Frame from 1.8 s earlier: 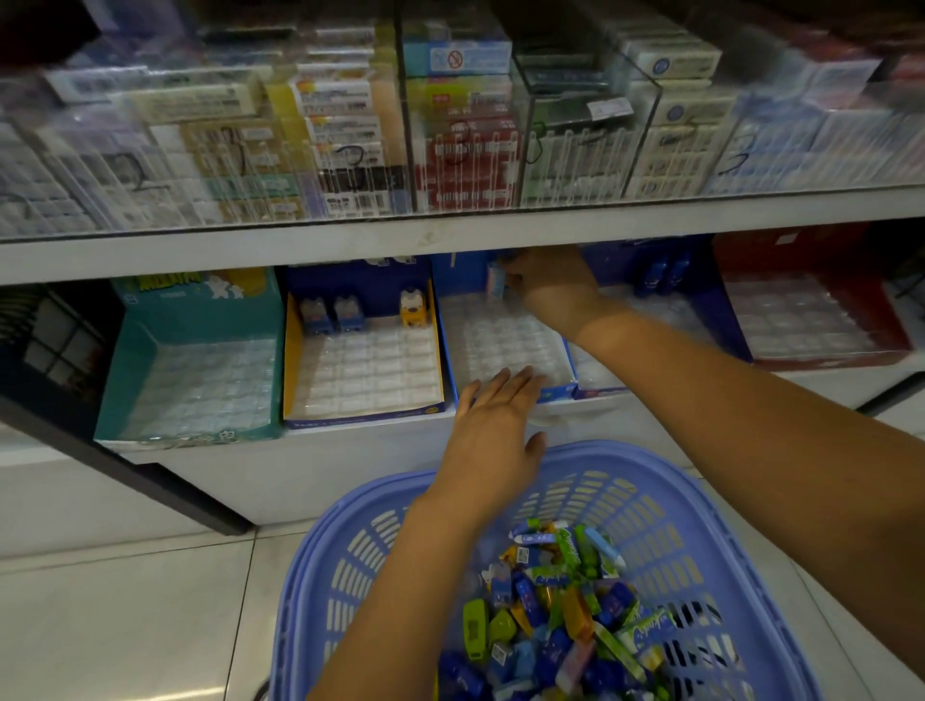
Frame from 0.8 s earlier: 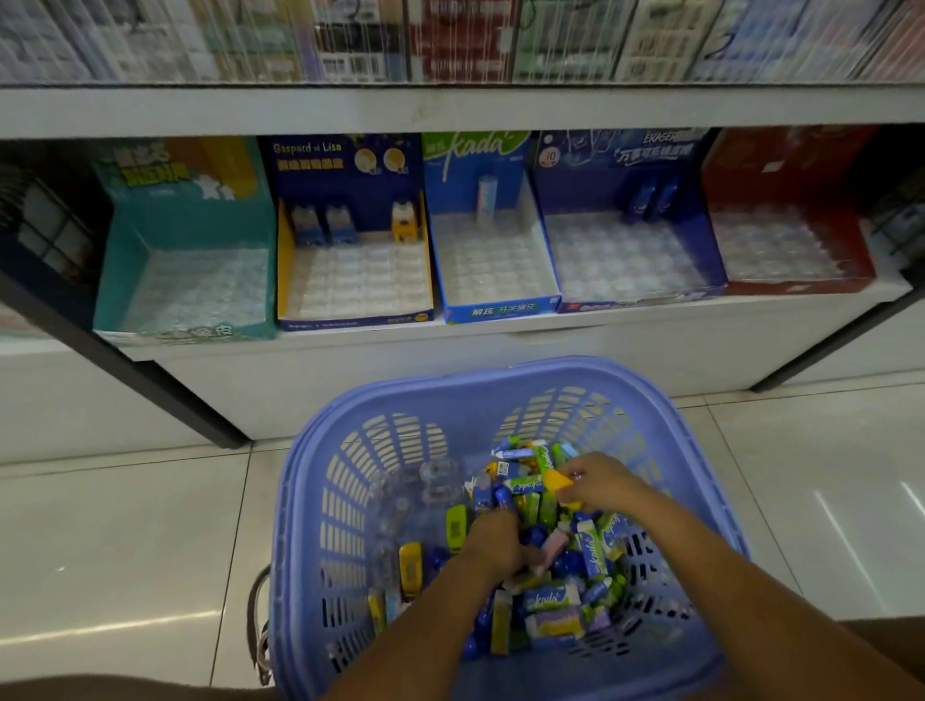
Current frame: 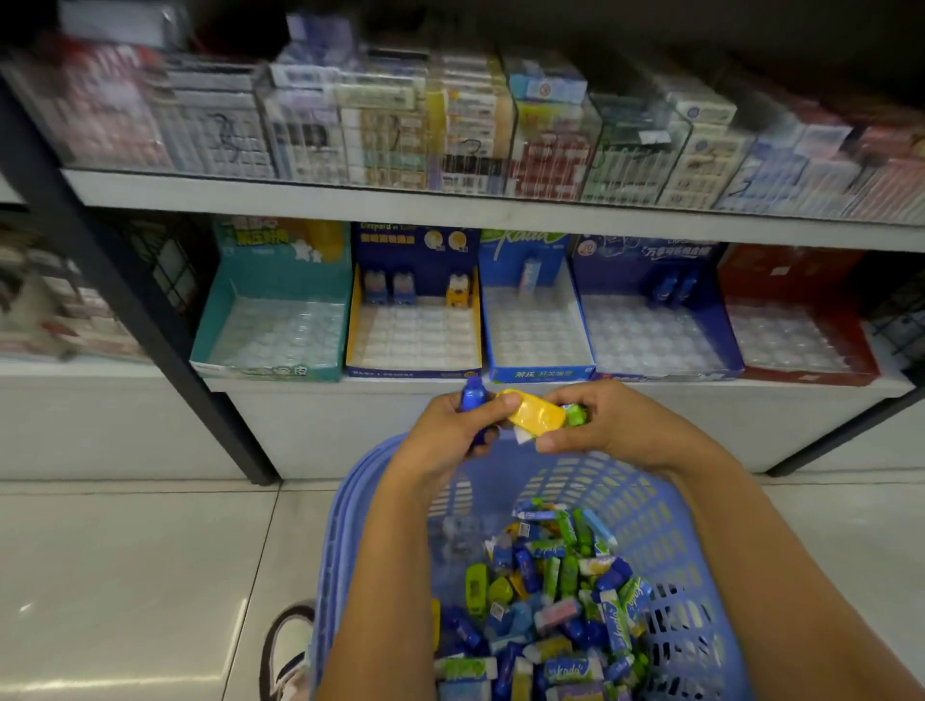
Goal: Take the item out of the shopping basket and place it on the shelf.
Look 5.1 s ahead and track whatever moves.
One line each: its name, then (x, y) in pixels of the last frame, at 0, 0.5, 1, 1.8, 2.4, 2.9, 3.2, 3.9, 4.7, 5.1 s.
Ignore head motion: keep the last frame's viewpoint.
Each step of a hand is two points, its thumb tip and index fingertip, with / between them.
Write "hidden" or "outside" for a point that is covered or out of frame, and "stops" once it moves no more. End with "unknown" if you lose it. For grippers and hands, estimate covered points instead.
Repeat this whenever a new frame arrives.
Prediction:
yellow oblong eraser: (533, 413) (429, 337) (459, 330) (459, 344) (402, 321) (325, 276) (302, 279) (300, 284) stops
blue bottle-shaped eraser: (473, 403) (389, 367) (424, 364) (423, 372) (370, 364) (295, 376) (300, 375) (286, 372) (537, 327) (665, 328)
green and blue Kada eraser: (556, 419) (549, 325) (495, 255) (490, 275) stops
left hand: (516, 399)/(513, 409) (413, 338)/(421, 352) (447, 344)/(448, 352) (446, 355)/(449, 363) (394, 341)/(401, 341) (307, 356)/(308, 349) (313, 358)/(315, 353) (307, 364)/(302, 342) (538, 357)/(529, 327) (665, 353)/(651, 320)
right hand: (532, 446)/(524, 426) (535, 289)/(571, 334) (497, 252)/(505, 246) (490, 267)/(485, 259) (420, 315)/(413, 301) (330, 268)/(322, 258) (310, 271)/(301, 259) (296, 279)/(294, 267) (558, 320)/(544, 296) (678, 318)/(684, 308)

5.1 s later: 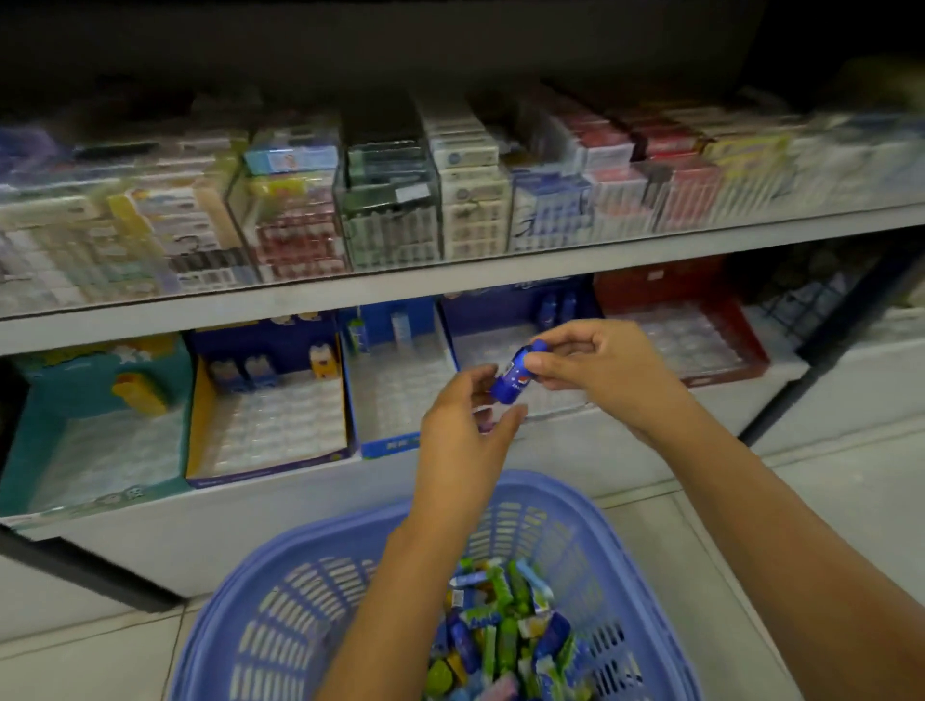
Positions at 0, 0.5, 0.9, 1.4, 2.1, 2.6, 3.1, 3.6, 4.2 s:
blue bottle-shaped eraser: (517, 373) (579, 309) (577, 316) (572, 319) stops
green and blue Kada eraser: hidden hidden hidden hidden hidden hidden hidden (433, 547) (400, 451)
green and blue Kada eraser: hidden hidden hidden hidden hidden (522, 645) (443, 530) (310, 494) (271, 490)
pink and light blue eraser: hidden hidden hidden hidden hidden hidden (400, 525) (280, 491) (246, 483)
blue bottle-shaped eraser: hidden hidden hidden hidden hidden hidden (442, 520) (338, 489) (310, 486)
left hand: (522, 401)/(503, 367) (562, 446)/(544, 382) (561, 446)/(544, 380) (562, 440)/(545, 383) (504, 698)/(493, 680) (488, 652)/(486, 677) (450, 534)/(436, 524) (321, 462)/(330, 493) (269, 451)/(302, 467)
right hand: (525, 362)/(530, 350) (581, 306)/(584, 298) (579, 311)/(582, 303) (579, 324)/(582, 303) (564, 684)/(532, 628) (522, 670)/(530, 646) (418, 569)/(432, 533) (303, 534)/(339, 503) (370, 439)/(365, 422)

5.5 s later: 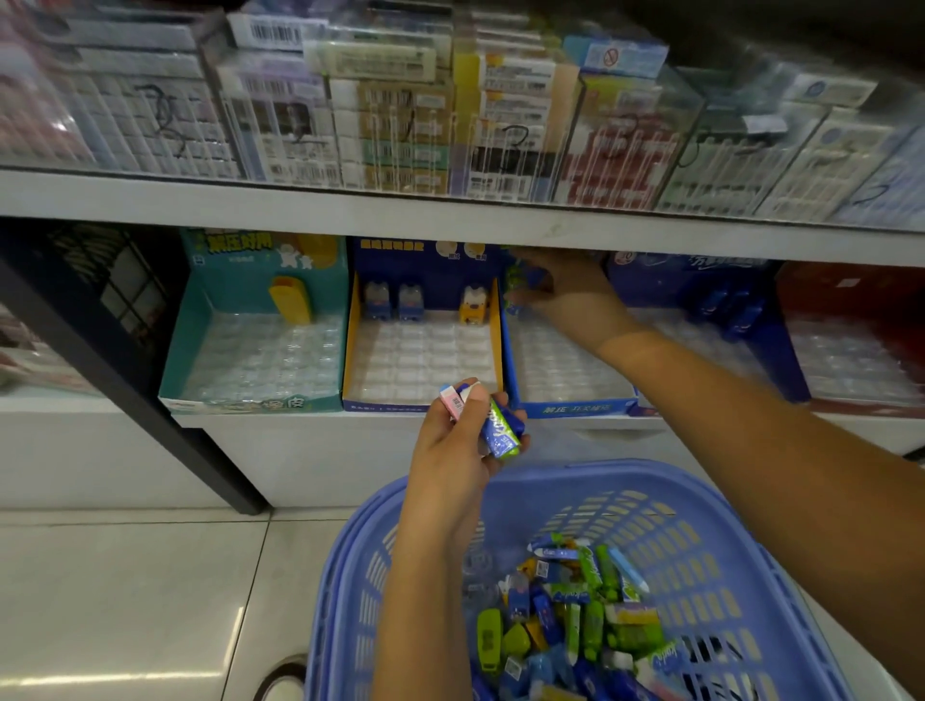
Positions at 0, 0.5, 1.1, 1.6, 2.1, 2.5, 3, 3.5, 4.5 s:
green and blue Kada eraser: (496, 429) (521, 416) (546, 274) (534, 282) stops
pink and light blue eraser: (454, 403) (475, 399) (481, 408) (480, 402) (494, 404) (551, 431) (576, 291) (558, 298) (559, 298)
blue bottle-shaped eraser: (507, 419) (484, 384) (506, 405) (507, 404) (518, 408) (564, 436) (529, 413) (510, 390) (700, 352)
left hand: (481, 387)/(498, 386) (497, 383)/(505, 366) (506, 401)/(508, 373) (503, 400)/(507, 371) (521, 413)/(523, 379) (573, 443)/(584, 423) (537, 423)/(542, 387) (513, 396)/(511, 360) (752, 378)/(723, 334)
right hand: (509, 289)/(512, 260) (512, 437)/(534, 423) (563, 262)/(563, 265) (535, 265)/(541, 259) (525, 310)/(517, 304) (554, 444)/(541, 410) (582, 279)/(585, 271) (567, 287)/(568, 281) (745, 344)/(746, 330)

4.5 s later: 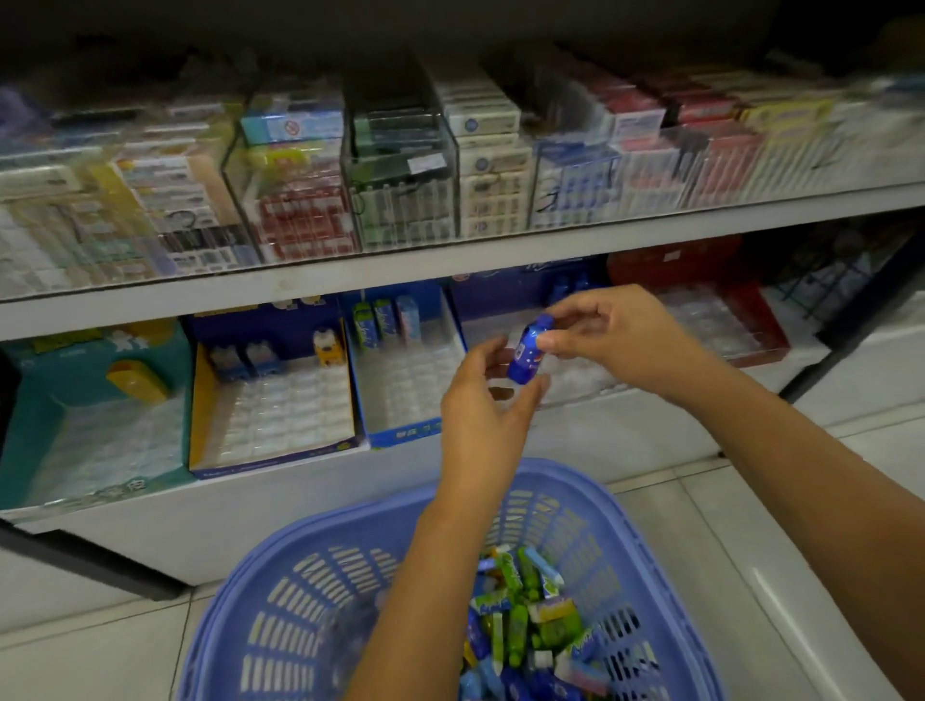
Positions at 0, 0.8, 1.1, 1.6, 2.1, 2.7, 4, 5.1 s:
blue bottle-shaped eraser: (530, 350) (566, 309) stops
yellow and light blue eraser: hidden hidden hidden hidden hidden (522, 575) (434, 298) (403, 313)
purple and yellow eraser: hidden hidden hidden hidden hidden hidden (369, 460) (356, 446)
left hand: (547, 370)/(520, 335) (569, 435)/(555, 371) (547, 446)/(546, 404) outside/(463, 667) (502, 632)/(492, 655) (500, 615)/(494, 645) (350, 429)/(365, 428) (356, 428)/(351, 407)
right hand: (535, 341)/(533, 328) (569, 313)/(574, 294) (562, 319)/(567, 302) (545, 611)/(521, 548) (525, 627)/(489, 595) (505, 553)/(508, 581) (430, 286)/(428, 279) (378, 357)/(394, 351)

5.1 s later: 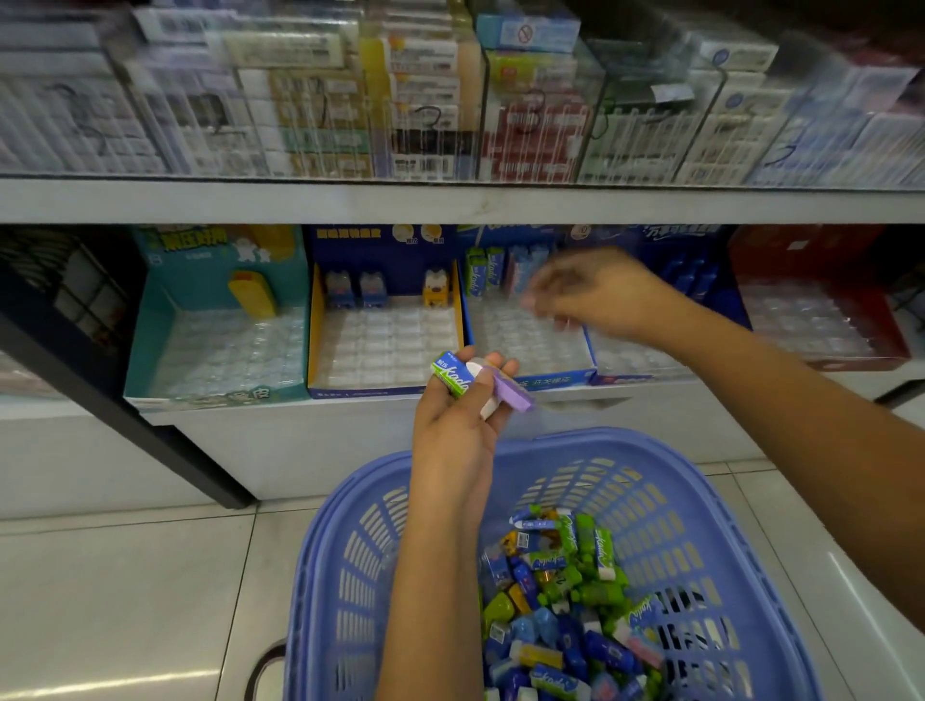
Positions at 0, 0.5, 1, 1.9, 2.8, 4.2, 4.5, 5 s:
purple and yellow eraser: (502, 386) (533, 354) (548, 265) (541, 275) stops
green and blue Kada eraser: (460, 380) (476, 374) (490, 387) (491, 381) (500, 269) (498, 277) stops
left hand: (488, 370)/(486, 348) (497, 365)/(496, 333) (496, 374)/(508, 358) (483, 360)/(505, 347) (553, 414)/(517, 346) (536, 453)/(541, 442) (563, 679)/(539, 650) (526, 583)/(531, 605)
right hand: (514, 302)/(524, 299) (555, 370)/(545, 355) (548, 248)/(544, 244) (515, 323)/(512, 312) (503, 254)/(505, 242) (546, 409)/(547, 409) (621, 611)/(557, 563) (553, 578)/(562, 558)

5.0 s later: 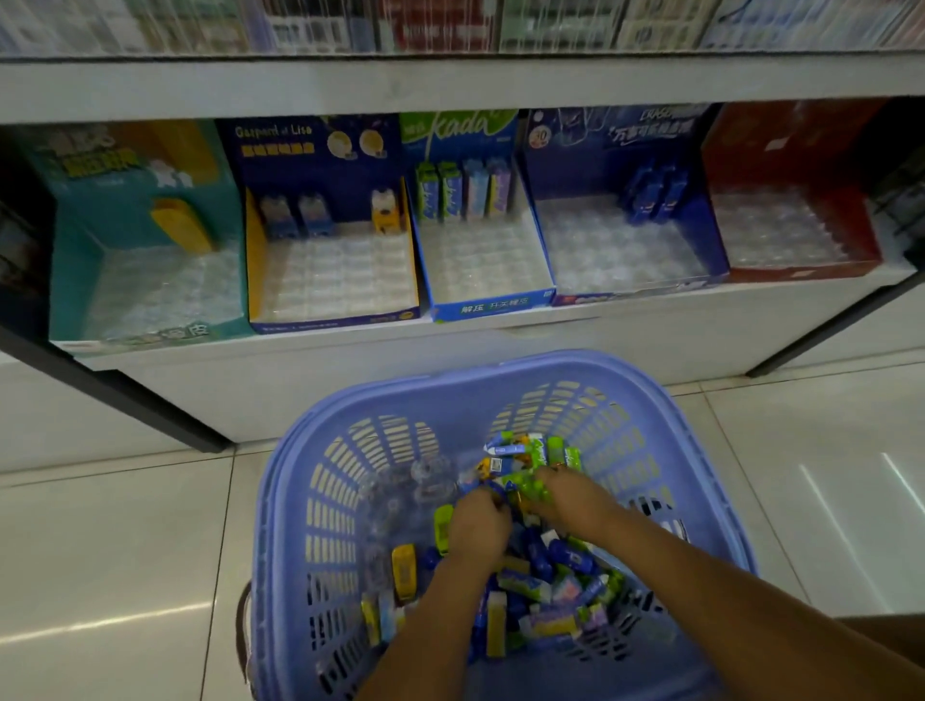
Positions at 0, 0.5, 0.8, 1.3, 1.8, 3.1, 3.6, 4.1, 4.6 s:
green bottle-shaped eraser: hidden (575, 476) (601, 448) (654, 386) (678, 304) (543, 184) (555, 180) stops
green bottle-shaped eraser: (530, 486) (553, 459) (571, 438) (614, 377) (627, 337) (547, 303) (553, 294) (582, 283) (586, 176)
blue bottle-shaped eraser: hidden hidden (521, 495) (575, 372) (592, 347) (522, 316) (519, 309) (533, 305) (511, 310)
left hand: (499, 502)/(502, 521) (504, 500)/(492, 497) (530, 478)/(529, 483) (619, 355)/(630, 363) (651, 323)/(653, 333) (553, 321)/(560, 300) (564, 322)/(558, 289) (596, 313)/(578, 293) (543, 293)/(544, 325)
right hand: (523, 497)/(534, 479) (544, 469)/(540, 465) (567, 446)/(561, 443) (598, 409)/(602, 382) (684, 268)/(669, 265) (534, 182)/(539, 176) (557, 218)/(551, 217) (591, 276)/(584, 245) (587, 167)/(592, 164)

